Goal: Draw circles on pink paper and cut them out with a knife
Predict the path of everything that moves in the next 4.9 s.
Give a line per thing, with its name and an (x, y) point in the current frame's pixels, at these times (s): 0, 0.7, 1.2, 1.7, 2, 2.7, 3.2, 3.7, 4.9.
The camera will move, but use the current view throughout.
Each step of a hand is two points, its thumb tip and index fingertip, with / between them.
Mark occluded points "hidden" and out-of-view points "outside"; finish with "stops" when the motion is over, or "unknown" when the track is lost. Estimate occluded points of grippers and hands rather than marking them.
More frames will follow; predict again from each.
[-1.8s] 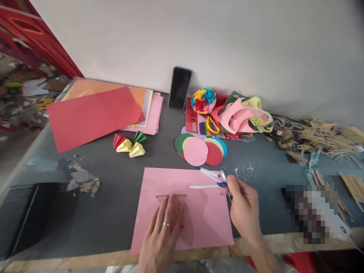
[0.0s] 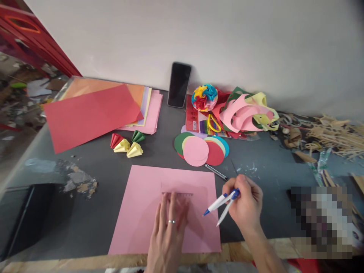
blue and white drawing compass: (224, 203) (217, 198) (204, 186) (189, 173) (189, 169) (189, 169) (190, 171) (190, 173) (180, 175)
left hand: (173, 224)/(188, 204) (176, 218)/(187, 199) (175, 218)/(186, 199) (175, 217)/(188, 197) (176, 216)/(188, 197) (178, 215)/(187, 196) (180, 214)/(188, 195) (178, 217)/(187, 198) (176, 218)/(185, 200)
right hand: (238, 176)/(236, 195) (223, 175)/(217, 181) (210, 186)/(212, 177) (186, 169)/(185, 160) (187, 164)/(184, 159) (186, 164)/(184, 159) (192, 165)/(188, 159) (192, 167)/(185, 166) (187, 171)/(184, 171)

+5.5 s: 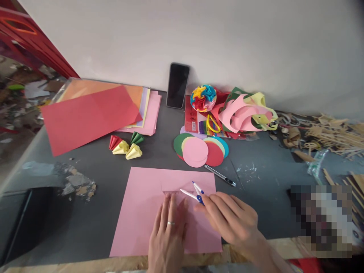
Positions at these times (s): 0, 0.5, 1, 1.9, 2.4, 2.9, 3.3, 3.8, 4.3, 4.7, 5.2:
pink paper sheet: (168, 209) (168, 209) (168, 209) (168, 211) (181, 197) (179, 192) stops
blue and white drawing compass: (195, 194) (175, 196) (174, 180) hidden hidden hidden (211, 200) (200, 195) (204, 186) (183, 184) (181, 185)
clear triangular ruler: (178, 199) (157, 223) (160, 224) hidden hidden hidden (172, 210) stops
left hand: (182, 223)/(186, 204) (170, 247)/(173, 234) (162, 244)/(170, 227) unknown
right hand: (199, 203)/(200, 203) (159, 210)/(169, 218) (173, 170)/(190, 183) (206, 191)/(204, 176) (215, 184)/(218, 173) (210, 184)/(211, 169) (210, 192)/(204, 190) (200, 192)/(193, 195) (199, 194)/(206, 185) (178, 182)/(182, 183) (175, 183)/(179, 183)

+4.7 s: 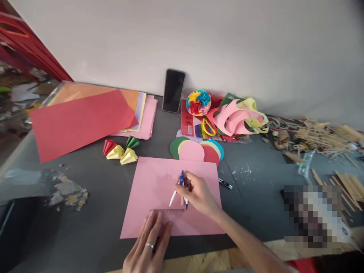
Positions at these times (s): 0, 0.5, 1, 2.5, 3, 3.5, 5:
blue and white drawing compass: (180, 189) (178, 191) (179, 192) (162, 214) (157, 203) (163, 199) hidden
left hand: (153, 247)/(172, 227) (157, 247)/(172, 227) (162, 250)/(171, 227) (160, 253)/(172, 232) (155, 250)/(171, 228) (155, 250)/(172, 228) unknown
right hand: (175, 187)/(179, 188) (172, 188)/(176, 188) (174, 191)/(175, 177) (175, 225)/(164, 221) (162, 202)/(156, 199) (166, 196)/(164, 196) (141, 204)/(168, 212)

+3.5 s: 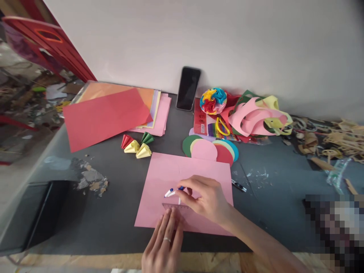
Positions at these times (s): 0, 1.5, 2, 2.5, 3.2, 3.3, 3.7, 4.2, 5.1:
pink paper sheet: (187, 192) (187, 192) (187, 192) (188, 192) (164, 205) stops
blue and white drawing compass: (176, 193) hidden (186, 210) (273, 240) (224, 235) (226, 236) (227, 231) (228, 227) (216, 212)
clear triangular ruler: (178, 212) hidden (160, 216) (206, 213) (184, 219) (192, 220) (195, 221) (195, 227) (196, 225)
right hand: (179, 190)/(177, 190) (155, 194)/(180, 205) (193, 219)/(197, 218) (283, 221)/(261, 232) (219, 212)/(206, 202) (219, 211)/(206, 203) (224, 204)/(210, 202) (226, 206)/(216, 209) (217, 210)/(215, 211)

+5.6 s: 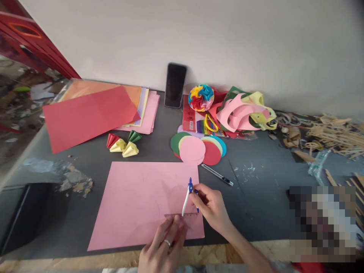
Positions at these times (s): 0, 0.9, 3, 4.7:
blue and white drawing compass: (190, 196) (189, 194) (172, 217) (172, 220)
clear triangular ruler: (181, 221) (181, 220) (178, 222) (139, 215)
left hand: (167, 243)/(185, 227) (169, 244)/(185, 228) (174, 247)/(184, 231) (123, 249)/(140, 223)
right hand: (189, 194)/(189, 196) (191, 195)/(188, 177) (185, 208)/(178, 208) (150, 230)/(170, 240)

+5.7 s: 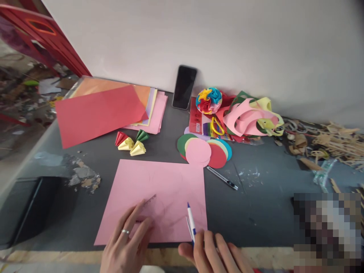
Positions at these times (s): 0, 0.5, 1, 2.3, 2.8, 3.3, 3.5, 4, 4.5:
pink paper sheet: (156, 200) (156, 200) (156, 200) (152, 224) (154, 229) (154, 227) stops
blue and white drawing compass: (191, 225) (196, 221) (220, 234) (228, 195) (235, 199) stops
clear triangular ruler: (147, 209) (147, 211) (155, 228) (225, 208) (228, 205) stops
silver and black utility knife: (222, 178) (222, 178) (222, 178) (222, 178) (222, 178) (222, 178) (221, 176) (212, 190) (175, 214)
left hand: (143, 226)/(151, 220) (145, 214)/(148, 200) (159, 224)/(160, 231) (163, 229)/(168, 211) (156, 223)/(168, 204) (169, 223)/(178, 203) (173, 223)/(180, 203) (172, 218)/(181, 203) (161, 220)/(164, 206)
right hand: (182, 245)/(197, 239) (195, 221)/(188, 203) (220, 221)/(210, 237) (232, 200)/(232, 193) unknown

